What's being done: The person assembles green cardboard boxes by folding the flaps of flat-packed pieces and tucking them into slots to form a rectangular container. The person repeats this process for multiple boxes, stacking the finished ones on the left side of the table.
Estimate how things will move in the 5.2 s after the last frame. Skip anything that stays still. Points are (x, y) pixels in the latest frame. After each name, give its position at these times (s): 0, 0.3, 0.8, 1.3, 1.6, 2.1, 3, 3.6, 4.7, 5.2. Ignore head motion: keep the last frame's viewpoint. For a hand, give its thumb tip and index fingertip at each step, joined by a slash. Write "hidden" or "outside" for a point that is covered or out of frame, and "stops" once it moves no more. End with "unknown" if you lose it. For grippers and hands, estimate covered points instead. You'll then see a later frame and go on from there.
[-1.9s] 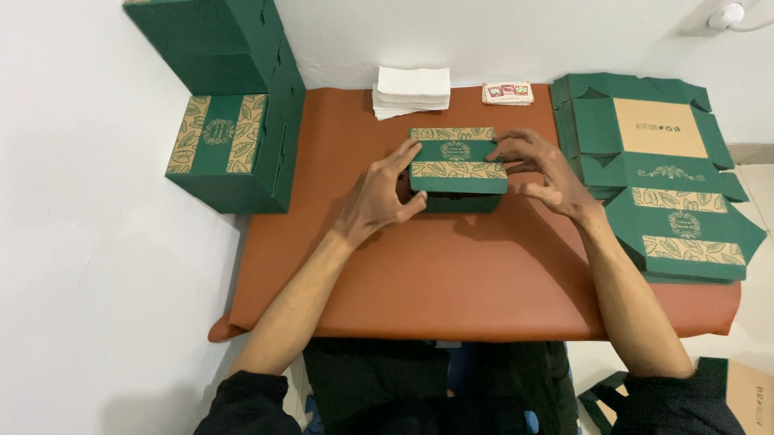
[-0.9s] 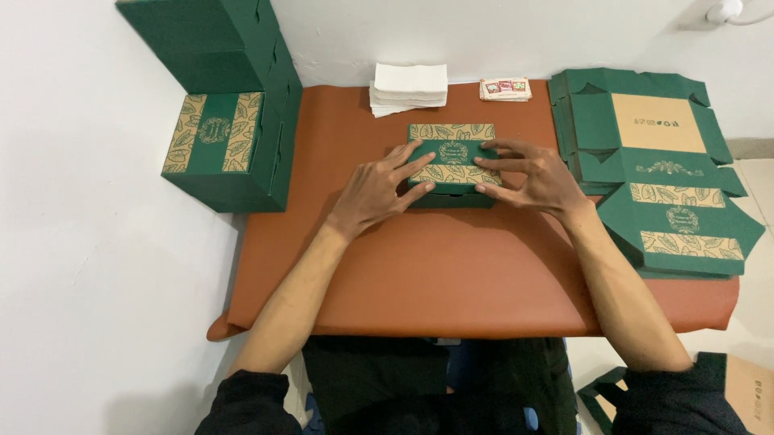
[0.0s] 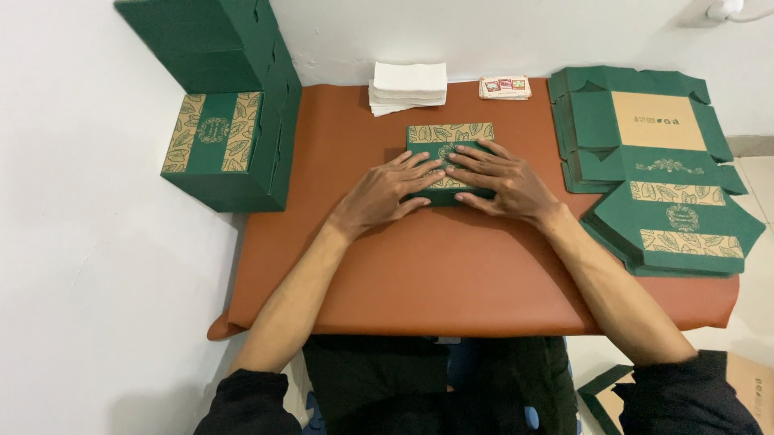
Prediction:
assembled green cardboard box: (450, 162) (450, 163) (452, 162) (409, 127) (219, 129) (198, 119) (208, 125) stops
flat green and tan box blank: (664, 166) (664, 166) (664, 166) (664, 166) (664, 166) (664, 166) (664, 166) (680, 159) (674, 146) (758, 55)
left hand: (430, 202)/(445, 175) (436, 207)/(446, 155) (429, 215)/(432, 141) (419, 189)/(378, 113) (283, 171)/(182, 142) (268, 142)/(158, 128) (380, 189)/(377, 162) (424, 174)/(412, 164) (421, 173)/(407, 168) (420, 175)/(407, 169)
right hand: (454, 195)/(444, 172) (461, 196)/(450, 172) (463, 187)/(457, 177) (490, 158)/(485, 122) (489, 150)/(484, 115) (487, 148)/(481, 115) (527, 129)/(532, 102) (580, 128)/(617, 119) (649, 83)/(652, 113) outside

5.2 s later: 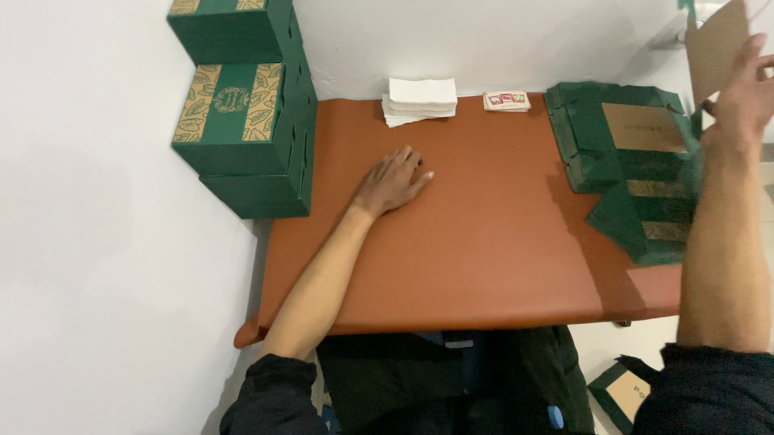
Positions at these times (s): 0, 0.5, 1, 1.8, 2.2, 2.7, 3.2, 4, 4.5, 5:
flat green and tan box blank: (718, 79) (601, 130) (471, 187) (511, 193) (495, 200) (491, 204) (487, 205) (488, 205) (487, 208) (504, 205)
left hand: (431, 174)/(416, 170) (424, 159)/(429, 118) (422, 158)/(409, 112) (449, 215)/(456, 162) (454, 233)/(465, 183) (455, 237)/(465, 184) (455, 238)/(464, 185) (456, 238)/(464, 185) (463, 179)/(460, 166) (455, 261)/(437, 240)

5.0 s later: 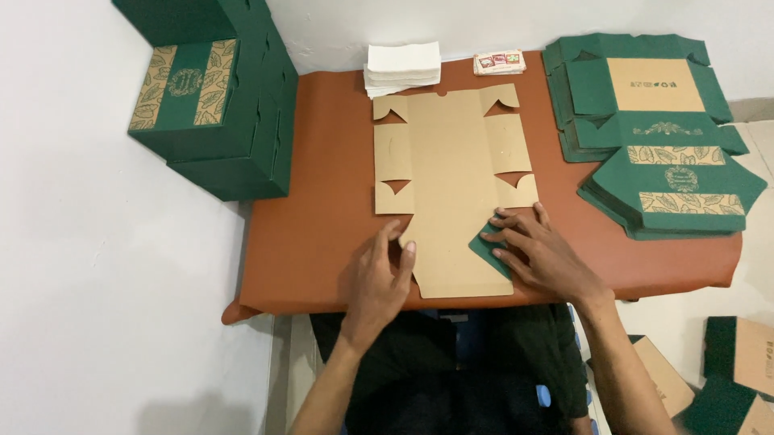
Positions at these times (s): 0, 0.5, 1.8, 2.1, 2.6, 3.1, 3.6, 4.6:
left hand: (415, 248)/(404, 224) (457, 271)/(443, 234) (448, 302)/(438, 269) (447, 277)/(440, 266) (457, 274)/(439, 266) (446, 274)/(445, 263) (444, 279)/(451, 255) (412, 228)/(381, 191)
right hand: (493, 255)/(485, 244) (492, 257)/(485, 246) (484, 296)/(491, 264) (480, 274)/(493, 263) (463, 273)/(486, 258) (478, 272)/(482, 254) (488, 230)/(519, 189) (471, 222)/(469, 205)

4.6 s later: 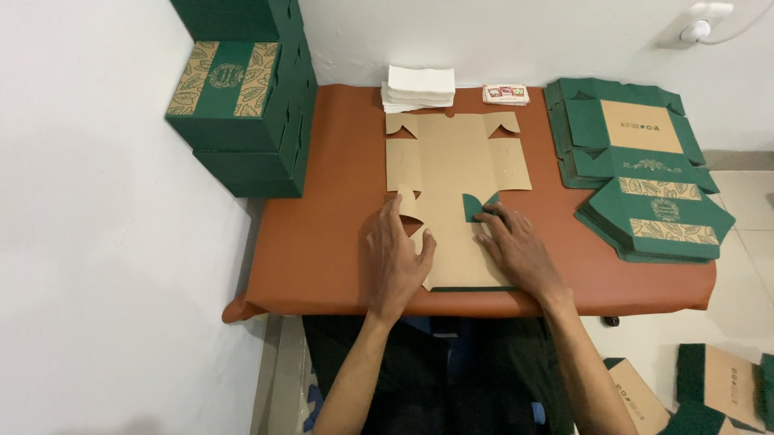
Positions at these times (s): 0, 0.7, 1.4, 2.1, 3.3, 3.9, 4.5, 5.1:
flat green and tan box blank: (457, 202) (460, 199) (464, 200) (475, 228) (458, 195) (460, 196) (458, 195) (460, 189)
left hand: (429, 234)/(401, 197) (469, 236)/(446, 212) (411, 223)/(411, 210) (457, 318)/(463, 311) (424, 185)/(408, 156) (456, 181)/(443, 150) (453, 178)/(447, 148) (461, 185)/(448, 148)
right hand: (479, 235)/(477, 219) (478, 235)/(472, 220) (510, 232)/(521, 217) (512, 329)/(500, 304) (475, 153)/(488, 135) (460, 183)/(462, 151) (455, 183)/(462, 148) (466, 182)/(473, 142)

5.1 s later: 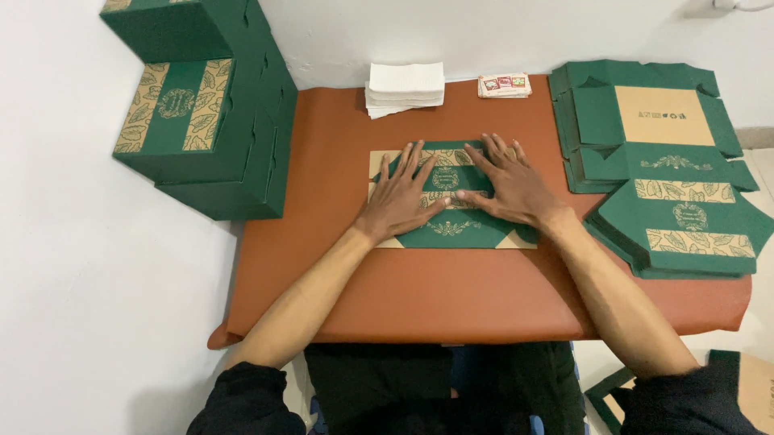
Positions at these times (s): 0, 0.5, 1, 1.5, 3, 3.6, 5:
flat green and tan box blank: (450, 202) (447, 195) (450, 182) (450, 176) (452, 217) (435, 217) (444, 207)
left hand: (450, 199)/(436, 156) (432, 204)/(405, 145) (431, 195)/(416, 119) (426, 180)/(404, 110) (437, 235)/(449, 213) (428, 232)/(435, 205) (446, 247)/(460, 217)
right hand: (456, 195)/(464, 148) (467, 202)/(478, 142) (473, 193)/(494, 115) (485, 172)/(501, 131) (472, 192)/(471, 187) (481, 207)/(503, 208) (506, 149)/(506, 128)

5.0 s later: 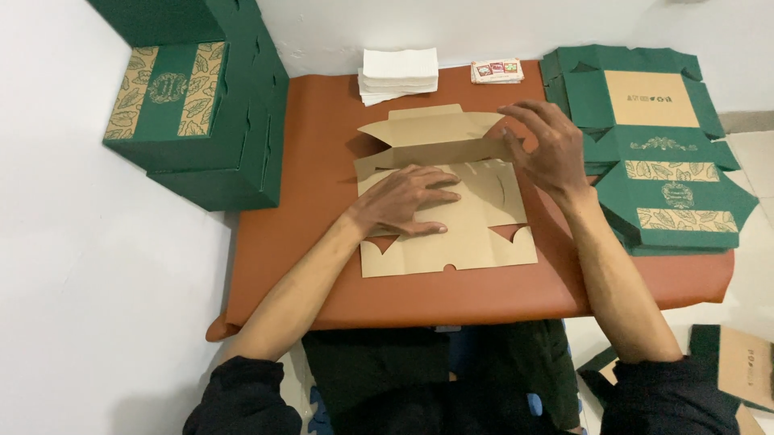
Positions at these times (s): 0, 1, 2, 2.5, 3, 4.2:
left hand: (445, 231)/(459, 200) (443, 234)/(456, 202) (438, 200)/(441, 189) (383, 241)/(364, 223) (453, 285)/(428, 245) (438, 283)/(439, 241)
right hand: (502, 131)/(503, 110) (472, 266)/(470, 258) (470, 254)/(472, 238) (468, 256)/(481, 249) (467, 255)/(479, 249) (456, 269)/(458, 233)

